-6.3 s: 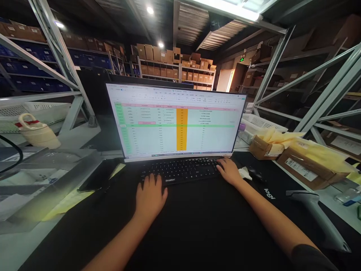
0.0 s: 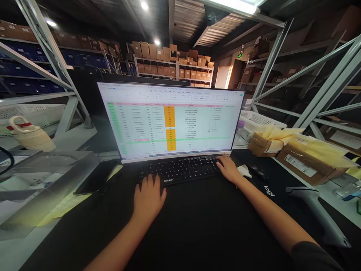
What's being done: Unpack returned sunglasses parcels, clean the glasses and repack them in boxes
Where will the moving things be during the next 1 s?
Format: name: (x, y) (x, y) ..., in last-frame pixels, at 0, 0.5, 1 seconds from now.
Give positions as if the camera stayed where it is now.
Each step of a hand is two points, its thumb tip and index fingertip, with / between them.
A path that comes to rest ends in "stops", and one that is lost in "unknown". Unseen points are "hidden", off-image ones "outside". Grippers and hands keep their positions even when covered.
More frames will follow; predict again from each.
right hand: (216, 166)/(217, 159) (222, 167)/(221, 161) (254, 176)/(255, 162)

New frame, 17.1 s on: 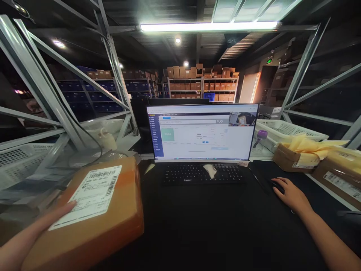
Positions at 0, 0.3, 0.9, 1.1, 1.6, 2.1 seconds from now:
cardboard parcel with orange tape: hidden hidden (123, 229) (164, 234) (186, 239) (180, 248)
black utility knife: (257, 179) (257, 179) (257, 179) (258, 181) (269, 187) (207, 197)
right hand: (274, 186)/(272, 180) (274, 186)/(273, 178) (267, 183)/(269, 178) (258, 184)/(260, 179) (276, 192)/(276, 185) (216, 211)/(204, 196)

